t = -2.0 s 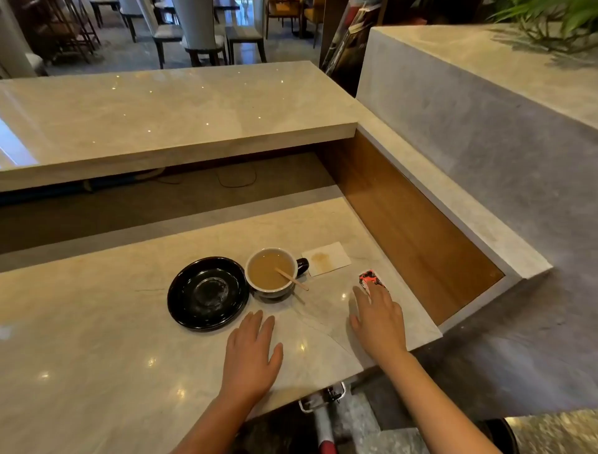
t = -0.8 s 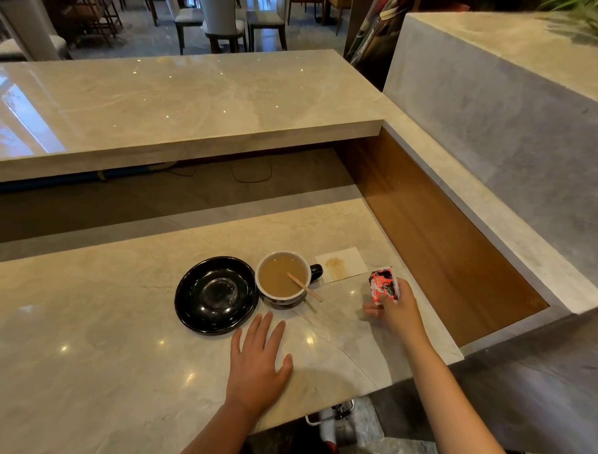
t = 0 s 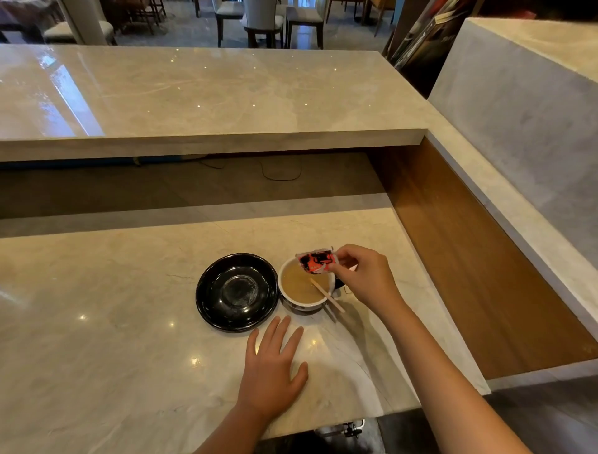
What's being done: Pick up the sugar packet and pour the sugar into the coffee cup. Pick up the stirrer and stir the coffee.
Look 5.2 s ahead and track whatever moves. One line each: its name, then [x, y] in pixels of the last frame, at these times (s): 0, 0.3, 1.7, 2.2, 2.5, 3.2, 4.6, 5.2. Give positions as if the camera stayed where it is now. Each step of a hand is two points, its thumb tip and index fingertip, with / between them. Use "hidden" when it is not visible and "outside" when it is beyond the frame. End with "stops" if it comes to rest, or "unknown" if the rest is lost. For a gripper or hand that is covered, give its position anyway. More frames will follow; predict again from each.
red and black sugar packet: [317, 261] [311, 266] [407, 313] stops
wooden stirrer: [326, 295] [326, 295] [326, 295] [326, 295] [326, 295] [319, 267] [330, 273] [320, 273]
right hand: [329, 266]/[329, 264] [321, 264]/[320, 263] [419, 322]/[422, 315] [406, 328]/[411, 312] [392, 328]/[400, 310] [326, 269]/[323, 262] [340, 262]/[335, 267] [341, 268]/[331, 268]

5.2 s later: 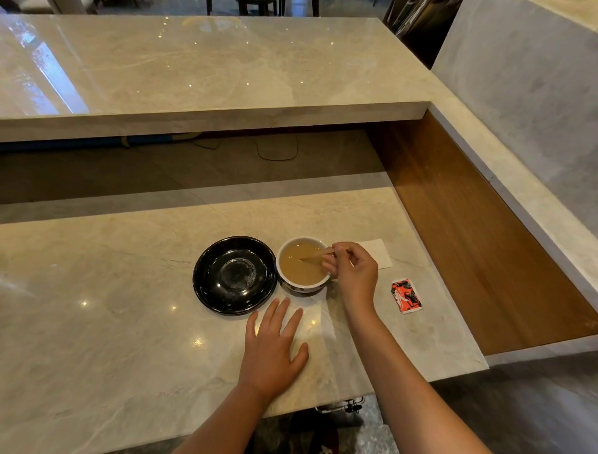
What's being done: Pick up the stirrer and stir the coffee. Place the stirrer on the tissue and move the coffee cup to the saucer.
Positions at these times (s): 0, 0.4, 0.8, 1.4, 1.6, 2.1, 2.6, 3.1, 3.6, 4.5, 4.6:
wooden stirrer: [319, 255] [334, 252] [333, 259] [326, 249] [333, 254] [318, 259] [331, 261] [344, 270] [381, 257] [379, 274] [378, 275]
right hand: [340, 249]/[330, 249] [346, 244]/[338, 249] [340, 248]/[331, 255] [341, 240]/[333, 245] [344, 240]/[337, 246] [333, 245]/[324, 247] [342, 251]/[336, 257] [356, 260]/[346, 264] [411, 250]/[403, 248] [388, 307]/[382, 296] [388, 314]/[381, 301]

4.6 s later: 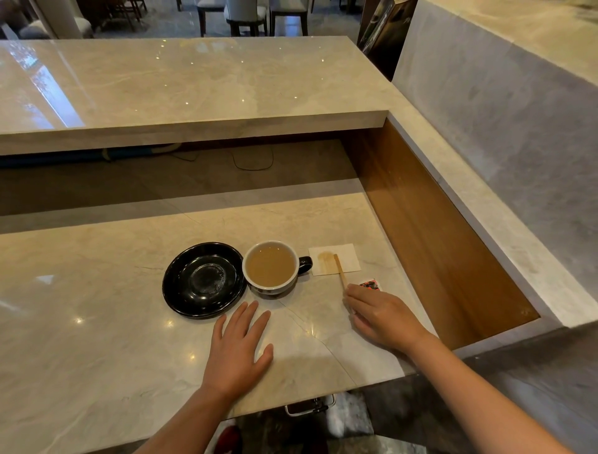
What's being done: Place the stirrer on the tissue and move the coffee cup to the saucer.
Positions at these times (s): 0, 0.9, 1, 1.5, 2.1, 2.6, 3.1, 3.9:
wooden stirrer: [342, 275] [326, 274] [324, 274] [314, 273] stops
black coffee cup with white rim: [271, 267] [271, 267] [271, 267] [267, 269] [263, 269] [202, 261] [195, 266] [190, 270]
left hand: [270, 342]/[266, 309] [270, 342]/[266, 307] [271, 343]/[266, 306] [248, 366]/[250, 323] stops
right hand: [352, 314]/[346, 301] [282, 295]/[284, 247] [265, 295]/[268, 240] [261, 297]/[253, 241] [249, 294]/[253, 242] [193, 290]/[191, 235] [186, 295]/[184, 245] [181, 300]/[179, 244]

